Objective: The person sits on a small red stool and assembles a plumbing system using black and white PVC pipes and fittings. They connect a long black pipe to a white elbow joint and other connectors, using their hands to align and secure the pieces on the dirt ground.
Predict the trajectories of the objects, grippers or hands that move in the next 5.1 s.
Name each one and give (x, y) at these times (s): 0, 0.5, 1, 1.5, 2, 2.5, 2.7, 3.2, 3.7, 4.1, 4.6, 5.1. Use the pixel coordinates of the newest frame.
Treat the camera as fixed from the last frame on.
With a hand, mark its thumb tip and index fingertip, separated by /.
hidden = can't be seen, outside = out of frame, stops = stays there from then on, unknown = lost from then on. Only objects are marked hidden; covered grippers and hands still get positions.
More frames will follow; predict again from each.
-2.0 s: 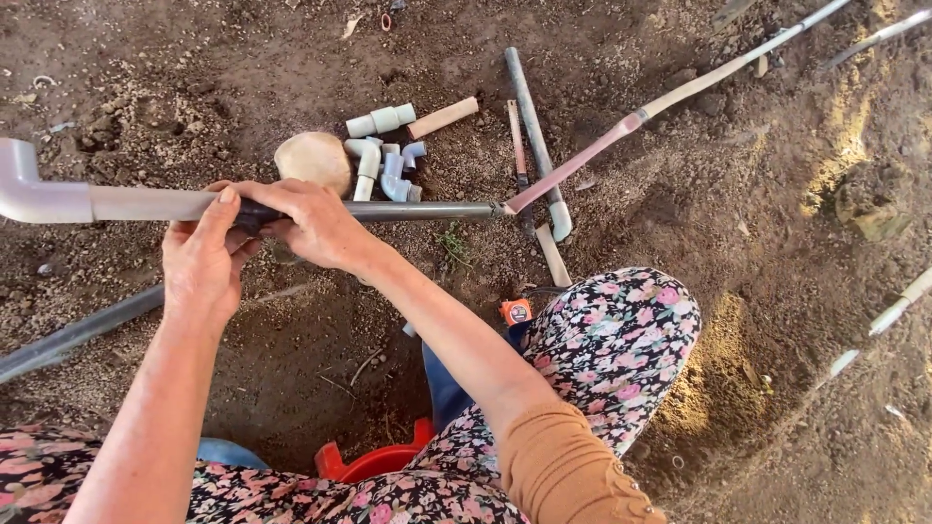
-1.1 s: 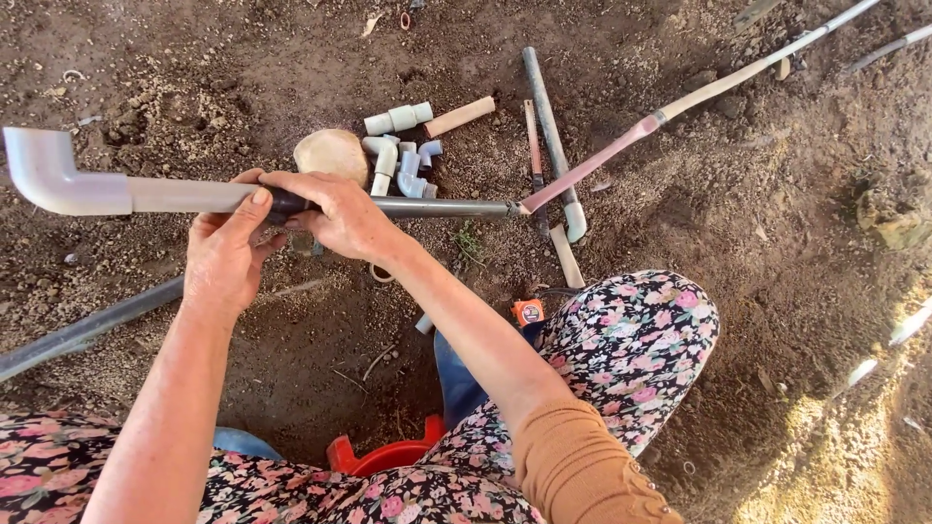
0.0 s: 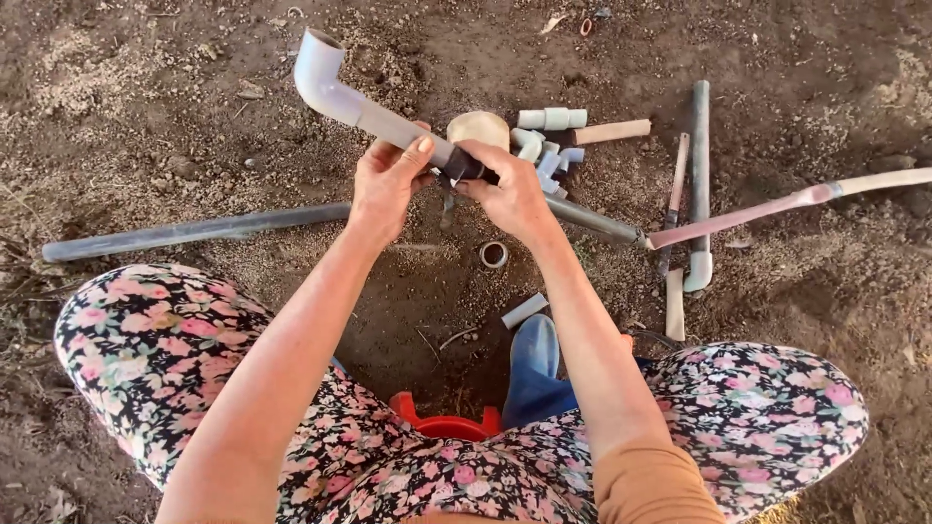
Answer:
black pipe with white elbow section: (463, 163) (453, 156) (460, 155) (455, 164) (459, 163) (459, 166) (471, 157) (469, 155) (470, 160) (468, 161) (471, 162) (487, 150)
black rubber strip: (447, 196) (439, 201) (438, 205) (426, 198) (424, 197) (415, 191) (411, 178) (404, 219) (393, 226) (405, 224) stops
left hand: (431, 138)/(423, 129) (431, 133)/(427, 122) (443, 181)/(430, 113) (427, 171)/(434, 166) (414, 175)/(417, 168) (398, 175)/(403, 162) (422, 166)/(429, 151) (434, 138)/(423, 145) (439, 147)/(435, 133) (433, 147)/(432, 121) (435, 150)/(435, 127) (419, 171)/(419, 160)
right hand: (456, 184)/(454, 145) (452, 181)/(453, 130) (457, 181)/(453, 133) (449, 190)/(443, 143) (450, 187)/(446, 141) (448, 189)/(444, 140) (453, 179)/(453, 130) (453, 180)/(453, 129) (453, 181)/(455, 132) (452, 182)/(455, 132) (449, 177)/(455, 129) (457, 162)/(462, 120)

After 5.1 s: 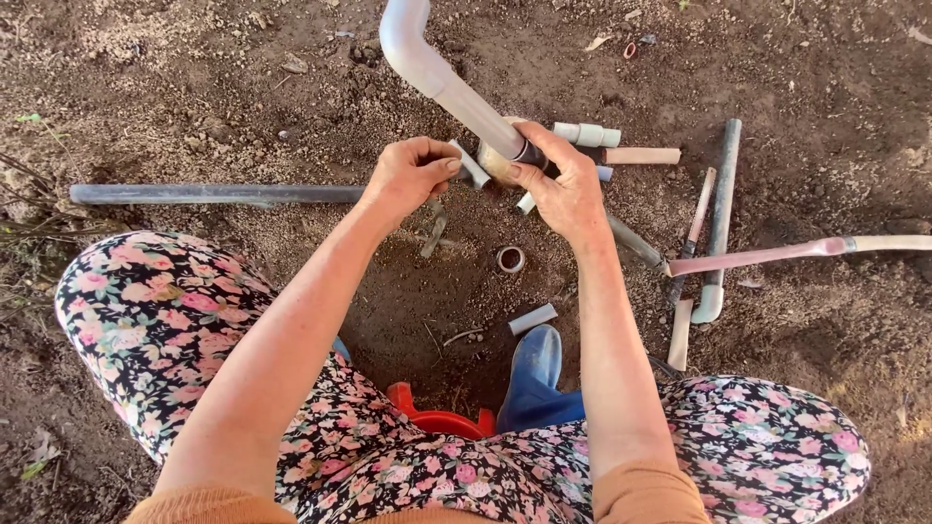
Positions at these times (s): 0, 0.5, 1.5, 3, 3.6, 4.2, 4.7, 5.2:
black pipe with white elbow section: (530, 154) (529, 159) (526, 161) (524, 161) (524, 161) (502, 167) (507, 174) (512, 169)
black rubber strip: (437, 211) (450, 208) (459, 211) (449, 219) (444, 213) (424, 238) (421, 247) (431, 250)
left hand: (455, 166)/(456, 155) (456, 154)/(462, 135) (481, 181)/(480, 179) (483, 176)/(468, 155) (450, 146)/(455, 139) (471, 144)/(478, 139) (466, 178)/(483, 171) (473, 174)/(485, 171)
right hand: (498, 162)/(510, 121) (503, 168)/(512, 129) (505, 172)/(512, 136) (499, 171)/(507, 131) (502, 173)/(510, 135) (476, 181)/(485, 141) (482, 193)/(498, 151) (489, 185)/(499, 145)

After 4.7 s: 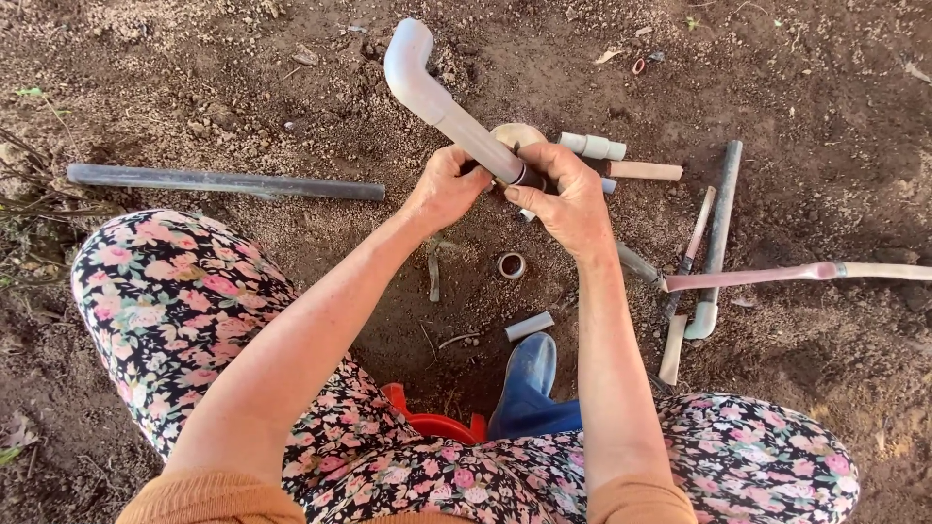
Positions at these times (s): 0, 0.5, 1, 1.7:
black rubber strip: (434, 245) (442, 248) (494, 193) (471, 218)
left hand: (484, 179)/(501, 174) (490, 176)/(502, 174) (493, 213)/(498, 213) (549, 151)/(543, 173)
right hand: (502, 195)/(520, 154) (508, 188)/(521, 149) (518, 180)/(530, 143) (502, 192)/(506, 182)

